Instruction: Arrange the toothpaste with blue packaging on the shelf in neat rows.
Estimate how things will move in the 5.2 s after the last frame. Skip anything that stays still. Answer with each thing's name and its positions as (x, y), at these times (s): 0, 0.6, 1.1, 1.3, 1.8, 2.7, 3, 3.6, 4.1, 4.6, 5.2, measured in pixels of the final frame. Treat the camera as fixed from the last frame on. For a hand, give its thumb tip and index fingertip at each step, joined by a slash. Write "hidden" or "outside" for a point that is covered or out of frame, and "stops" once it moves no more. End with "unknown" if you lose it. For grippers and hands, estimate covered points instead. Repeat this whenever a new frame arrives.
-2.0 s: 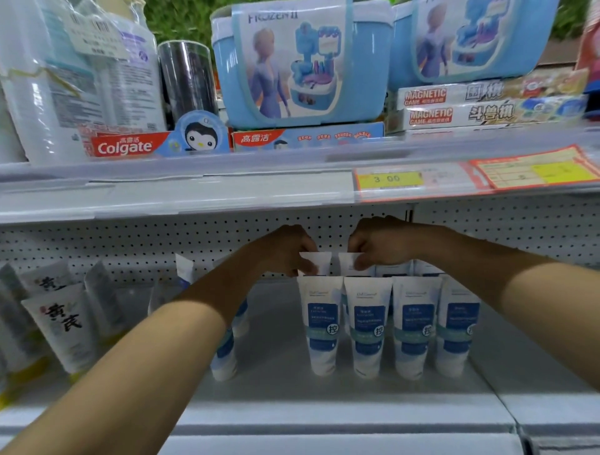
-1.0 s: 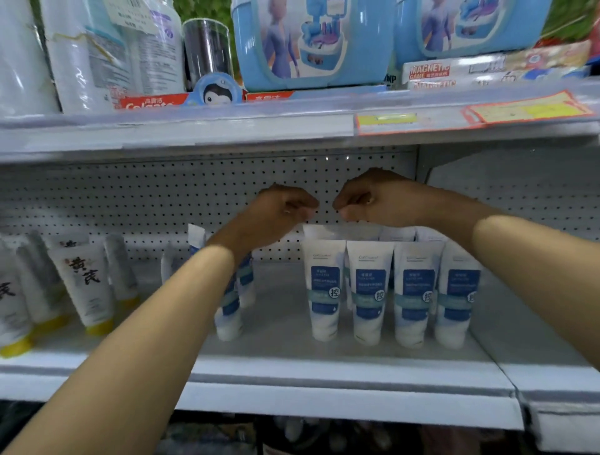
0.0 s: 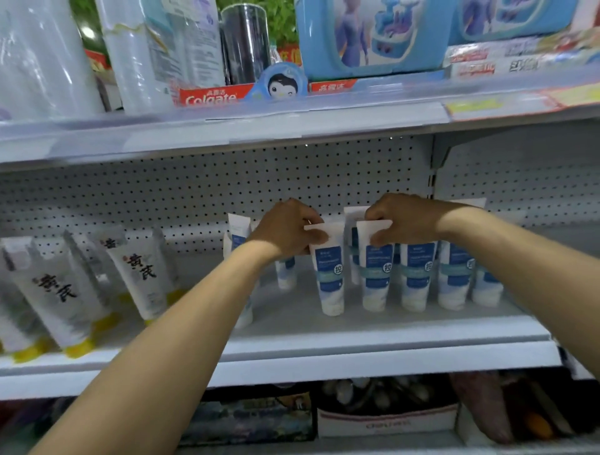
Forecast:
white tube with blue label: (353, 235) (353, 235) (357, 221) (356, 219) (354, 217) (361, 219) stops
white tube with blue label: (286, 267) (286, 267) (284, 250) (286, 250) (318, 239) (317, 244) (317, 244) (308, 243) (303, 242) (298, 239) (295, 237)
white tube with blue label: (239, 235) (239, 235) (239, 235) (239, 235) (239, 235) (239, 235) (239, 235) (241, 241) (270, 245) (278, 246) (282, 246)
left hand: (325, 236)/(323, 234) (335, 232)/(335, 233) (267, 215)/(292, 216) (285, 214)/(290, 223) (315, 222)/(321, 208) (320, 202)/(326, 195) (250, 196)/(265, 188) (256, 229)/(259, 222) (281, 230)/(284, 223) (288, 229)/(293, 222) (289, 231)/(292, 225)
right hand: (367, 240)/(374, 242) (364, 240)/(361, 238) (349, 211)/(344, 203) (345, 216)/(343, 205) (351, 223)/(357, 222) (341, 201)/(342, 198) (315, 201)/(309, 194) (318, 218)/(317, 211) (316, 217)/(309, 216) (319, 222)/(321, 217) (319, 220)/(324, 214)

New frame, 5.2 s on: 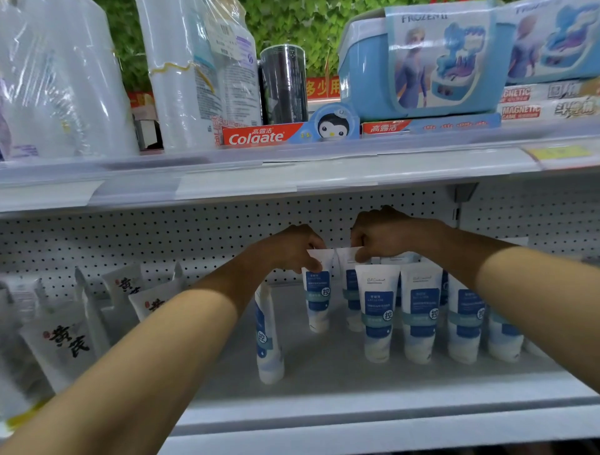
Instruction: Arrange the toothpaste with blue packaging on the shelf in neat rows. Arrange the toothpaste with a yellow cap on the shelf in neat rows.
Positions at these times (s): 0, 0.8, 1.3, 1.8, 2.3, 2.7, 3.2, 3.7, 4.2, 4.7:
white tube with blue label: (378, 312) (378, 312) (378, 313) (376, 311) (376, 311) (376, 312) (377, 313) (377, 312) (309, 294) (309, 294)
white tube with blue label: (351, 288) (362, 308) stops
white tube with blue label: (318, 289) (308, 278) stops
white tube with blue label: (267, 332) (267, 332) (266, 333) (315, 319) (332, 314) (334, 316) (334, 316) (329, 317) (284, 341) (284, 341)
left hand: (320, 270)/(323, 263) (318, 235)/(321, 228) (268, 321)/(280, 277) (325, 307)/(314, 281) (340, 302)/(326, 281) (342, 303)/(327, 268) (345, 312)/(331, 274) (339, 307)/(319, 276) (268, 321)/(265, 297) (161, 380)/(131, 372)
right hand: (353, 258)/(357, 252) (344, 237)/(342, 232) (362, 297)/(358, 275) (369, 296)/(365, 273) (368, 293)/(354, 268) (368, 293)/(361, 277) (358, 290)/(353, 275) (353, 283)/(349, 267) (291, 296)/(283, 280) (205, 367)/(203, 349)

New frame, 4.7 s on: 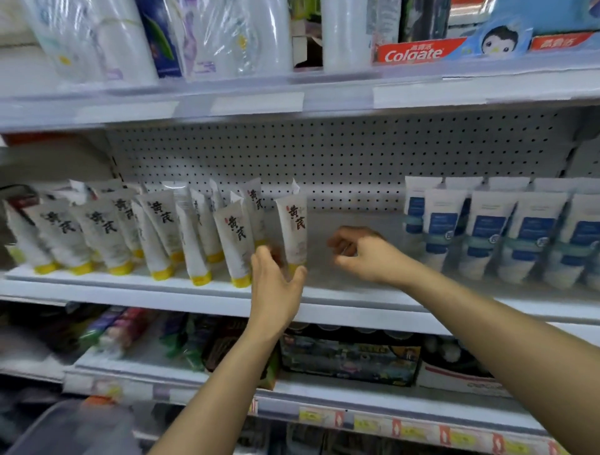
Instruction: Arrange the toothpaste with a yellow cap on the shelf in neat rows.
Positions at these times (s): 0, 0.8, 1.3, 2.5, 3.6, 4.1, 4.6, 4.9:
white tube with yellow cap: (295, 188) (275, 192) (290, 205) (267, 212) (187, 206) stops
white tube with yellow cap: (249, 229) (249, 229) (249, 229) (249, 229) (249, 229) (216, 210) (205, 198) (199, 211)
left hand: (302, 263)/(281, 255) (265, 176)/(281, 168) (289, 195)/(299, 190) (291, 195)/(298, 194) (224, 173)/(242, 175) (232, 204)/(230, 200) (234, 205)/(236, 206) (238, 204)/(240, 205)
right hand: (334, 259)/(328, 247) (285, 187)/(285, 190) (288, 213)/(287, 205) (291, 216)/(294, 211) (272, 175)/(275, 180) (223, 214)/(217, 203) (223, 217)/(234, 213) (233, 213)/(242, 212)

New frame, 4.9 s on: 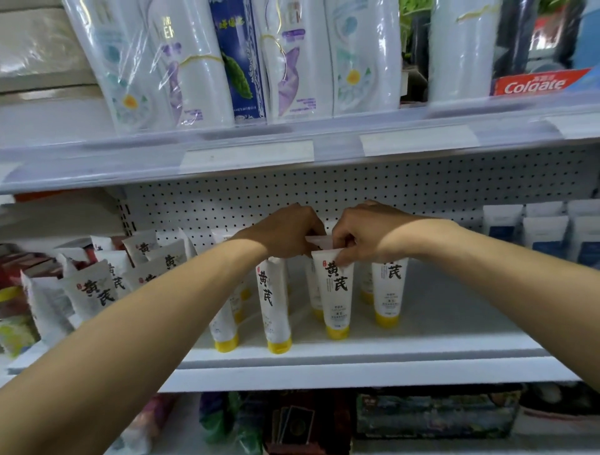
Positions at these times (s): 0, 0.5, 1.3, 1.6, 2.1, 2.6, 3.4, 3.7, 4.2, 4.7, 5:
white tube with yellow cap: (367, 280) (367, 280) (367, 280) (367, 280) (367, 280) (367, 280) (367, 280) (372, 232) stops
white tube with yellow cap: (315, 267) (333, 283) (333, 283) (333, 283) (333, 283) (333, 283) (323, 266) (331, 238) (338, 237) stops
left hand: (319, 250)/(323, 252) (326, 215)/(322, 218) (345, 269)/(349, 262) (346, 270)/(349, 264) (345, 269)/(346, 264) (343, 267)/(345, 263) (327, 245)/(324, 237) (328, 248)/(327, 248) (333, 246)/(331, 248) (337, 248)/(335, 250) (339, 247)/(340, 247)
right hand: (330, 263)/(340, 260) (364, 229)/(364, 224) (387, 271)/(389, 270) (385, 273)/(386, 269) (380, 272)/(388, 268) (381, 270)/(388, 267) (371, 234)/(370, 229) (370, 245)/(375, 247) (365, 249)/(373, 252) (368, 246)/(378, 250) (373, 247)/(377, 251)

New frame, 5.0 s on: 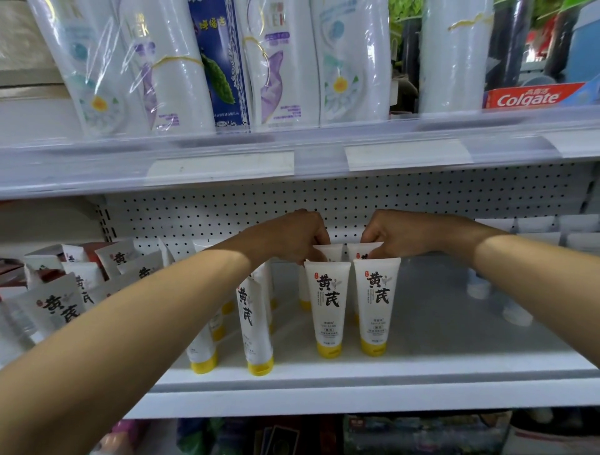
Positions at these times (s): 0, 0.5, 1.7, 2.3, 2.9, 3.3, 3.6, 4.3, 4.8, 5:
white tube with yellow cap: (304, 289) (304, 289) (304, 289) (298, 264) (326, 235) (327, 236) (326, 236) (324, 239) stops
white tube with yellow cap: (254, 322) (254, 322) (254, 322) (254, 322) (254, 322) (254, 322) (254, 322) (257, 321) (278, 313) (282, 305)
left hand: (326, 261)/(327, 261) (325, 259)/(329, 255) (310, 200)/(316, 206) (305, 241)/(302, 234) (324, 234)/(329, 227) (321, 237)/(329, 232) (320, 225)/(327, 220) (248, 302)/(266, 280) (270, 299)/(269, 289) (277, 292)/(276, 285)
right hand: (361, 262)/(366, 266) (360, 260)/(361, 263) (349, 248)/(345, 248) (329, 249)/(328, 249) (342, 221)/(349, 235) (346, 224)/(354, 236) (343, 221)/(347, 231) (283, 263)/(311, 270) (313, 292)/(321, 289) (313, 291)/(322, 289)

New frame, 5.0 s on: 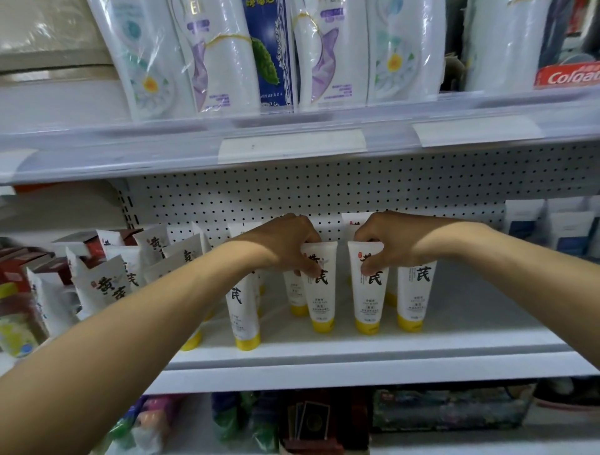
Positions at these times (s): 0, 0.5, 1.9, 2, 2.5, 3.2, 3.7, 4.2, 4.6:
white tube with yellow cap: (295, 291) (295, 291) (313, 238) (318, 236) (330, 236) (331, 235) (326, 236) stops
white tube with yellow cap: (294, 262) (294, 262) (294, 262) (294, 262) (294, 262) (294, 262) (294, 250) (322, 219) (332, 220)
left hand: (321, 271)/(318, 265) (327, 271)/(327, 263) (314, 240)/(311, 240) (318, 239)/(315, 239) (329, 239)/(329, 237) (332, 242)/(332, 237) (288, 235)/(305, 224) (325, 222)/(316, 221) (330, 224)/(330, 222)
right hand: (357, 270)/(367, 268) (357, 270)/(365, 265) (353, 240)/(356, 241) (352, 241)/(362, 242) (354, 239)/(360, 241) (352, 239)/(356, 240) (349, 220)/(348, 212) (349, 224)/(364, 222) (348, 224)/(355, 226)

